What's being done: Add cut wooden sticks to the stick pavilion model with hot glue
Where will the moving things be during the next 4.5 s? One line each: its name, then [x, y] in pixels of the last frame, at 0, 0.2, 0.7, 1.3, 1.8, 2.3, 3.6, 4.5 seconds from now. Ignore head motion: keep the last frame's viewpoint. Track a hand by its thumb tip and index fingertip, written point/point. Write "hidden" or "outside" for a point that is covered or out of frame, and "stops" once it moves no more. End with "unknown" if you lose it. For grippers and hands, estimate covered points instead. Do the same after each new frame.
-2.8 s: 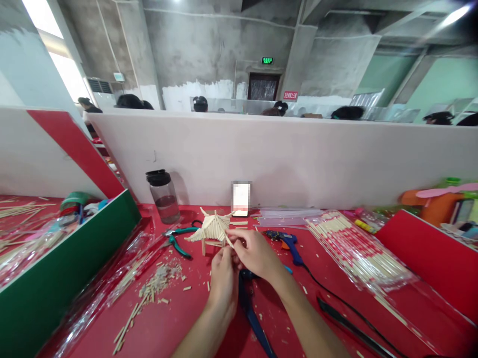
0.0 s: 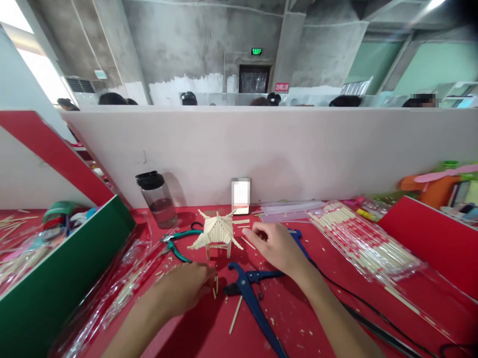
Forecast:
short wooden stick: [217, 283] [217, 283] [218, 279] [223, 265] [228, 252] [229, 247] stops
left hand: [205, 288]/[209, 291] [210, 280]/[217, 280] [213, 285]/[219, 280] [222, 282]/[224, 283] [232, 255]/[231, 250] [234, 248]/[234, 254] [231, 245]/[230, 249] [232, 246]/[231, 249]
right hand: [244, 230]/[258, 247] [252, 228]/[260, 244] [252, 231]/[249, 239] [248, 232]/[246, 240] [237, 249]/[231, 236] [238, 251]/[226, 231] [238, 250]/[226, 235] [229, 240]/[234, 240]

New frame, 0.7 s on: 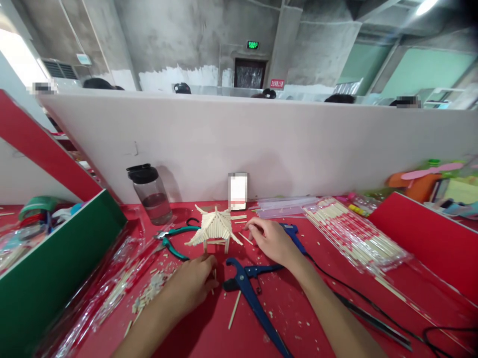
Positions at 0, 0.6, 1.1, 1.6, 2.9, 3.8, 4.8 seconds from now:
short wooden stick: [215, 275] [221, 261] [227, 248] [228, 242] stops
left hand: [211, 282]/[217, 276] [220, 278]/[223, 279] [232, 251]/[229, 246] [233, 243]/[233, 250] [230, 241]/[229, 245] [231, 242]/[229, 245] [226, 237]/[228, 245]
right hand: [251, 227]/[248, 235] [247, 228]/[244, 235] [236, 245]/[230, 232] [237, 247]/[224, 226] [237, 245]/[224, 230] [227, 236]/[232, 236] [230, 240]/[233, 238]

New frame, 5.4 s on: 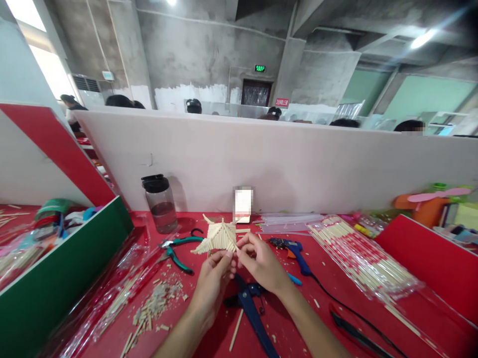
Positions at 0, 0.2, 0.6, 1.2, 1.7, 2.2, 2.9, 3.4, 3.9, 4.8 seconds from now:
light blue pen: [293, 278] [293, 278] [293, 278] [293, 278] [293, 278] [269, 250] [266, 239] [266, 238] [272, 253] [271, 251]
translucent pen cap: hidden hidden hidden hidden [264, 260] [262, 244] [258, 234] [260, 230] [263, 229] [264, 228]
right hand: [239, 252]/[240, 250] [239, 252]/[240, 249] [239, 251]/[239, 249] [247, 240]/[242, 248] [269, 247]/[275, 255] [273, 256]/[270, 253] [265, 242]/[260, 238] [262, 237]/[263, 246] [262, 235]/[262, 243] [264, 232]/[261, 238]

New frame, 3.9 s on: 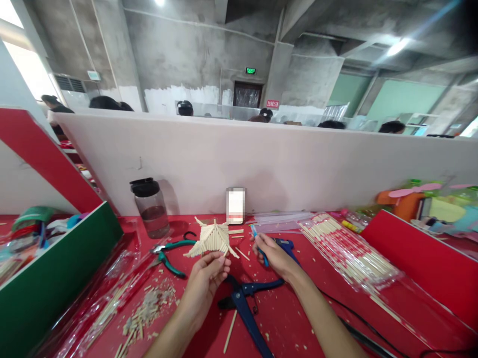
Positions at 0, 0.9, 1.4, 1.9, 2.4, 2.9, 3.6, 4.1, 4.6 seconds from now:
light blue pen: [262, 253] [260, 251] [260, 246] [269, 261] [263, 244] [248, 243] [243, 247] stops
translucent pen cap: [254, 230] [254, 229] [253, 244] [253, 256] stops
right hand: [254, 236]/[254, 243] [255, 233]/[253, 239] [253, 244]/[253, 248] [273, 268]/[260, 246] [258, 236]/[249, 232] [237, 248]/[236, 248] [233, 251]/[232, 252] stops

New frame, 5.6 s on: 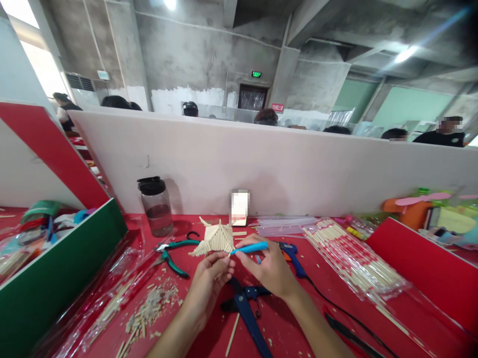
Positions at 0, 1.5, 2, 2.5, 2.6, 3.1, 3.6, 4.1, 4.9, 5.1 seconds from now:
light blue pen: [252, 248] [267, 255] [266, 257] [276, 265] [281, 278] [282, 324] [296, 327] [287, 317] [281, 324] [267, 335]
translucent pen cap: [258, 259] [258, 259] [260, 257] [262, 268] [263, 283] [251, 322] [253, 321] [244, 306] [244, 306] [248, 314]
short wooden stick: hidden [231, 256] [230, 264] [229, 272] [229, 274] [234, 294] [236, 298] [231, 291] [235, 298] [243, 307]
right hand: [240, 252]/[238, 253] [264, 260]/[257, 254] [263, 259]/[257, 253] [257, 262]/[255, 259] [256, 274]/[255, 270] [249, 304]/[250, 301] [263, 297]/[254, 287] [272, 291]/[264, 297] [265, 308]/[256, 302] [257, 325]/[247, 314]

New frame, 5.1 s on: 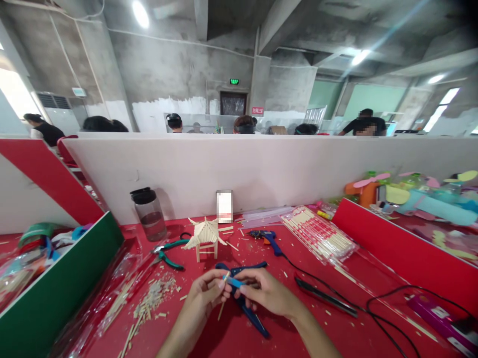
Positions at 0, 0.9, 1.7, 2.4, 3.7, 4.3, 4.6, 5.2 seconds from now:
dark blue cutting shears: [239, 297] [239, 297] [231, 282] [236, 278] [225, 272] [219, 271] [220, 272] [223, 272]
light blue pen: [236, 283] [265, 249] [278, 280] [278, 280] [278, 280] [278, 280] [278, 280] hidden
translucent pen cap: [228, 279] hidden [265, 262] hidden hidden hidden hidden hidden
short wooden stick: [226, 277] [220, 274] [213, 270] [210, 271] [208, 267] [204, 268] hidden hidden
left hand: [229, 282]/[230, 276] [224, 277]/[224, 265] [215, 271]/[217, 264] [213, 274]/[215, 266] [211, 271]/[211, 265] [207, 272]/[208, 265] [207, 276]/[210, 265] [202, 269]/[207, 266]
right hand: [237, 289]/[231, 285] [263, 253]/[255, 252] [233, 314]/[233, 269] [246, 289]/[237, 277] [236, 277]/[227, 274] [227, 272]/[231, 276] [228, 273]/[236, 274] [228, 277]/[237, 269]

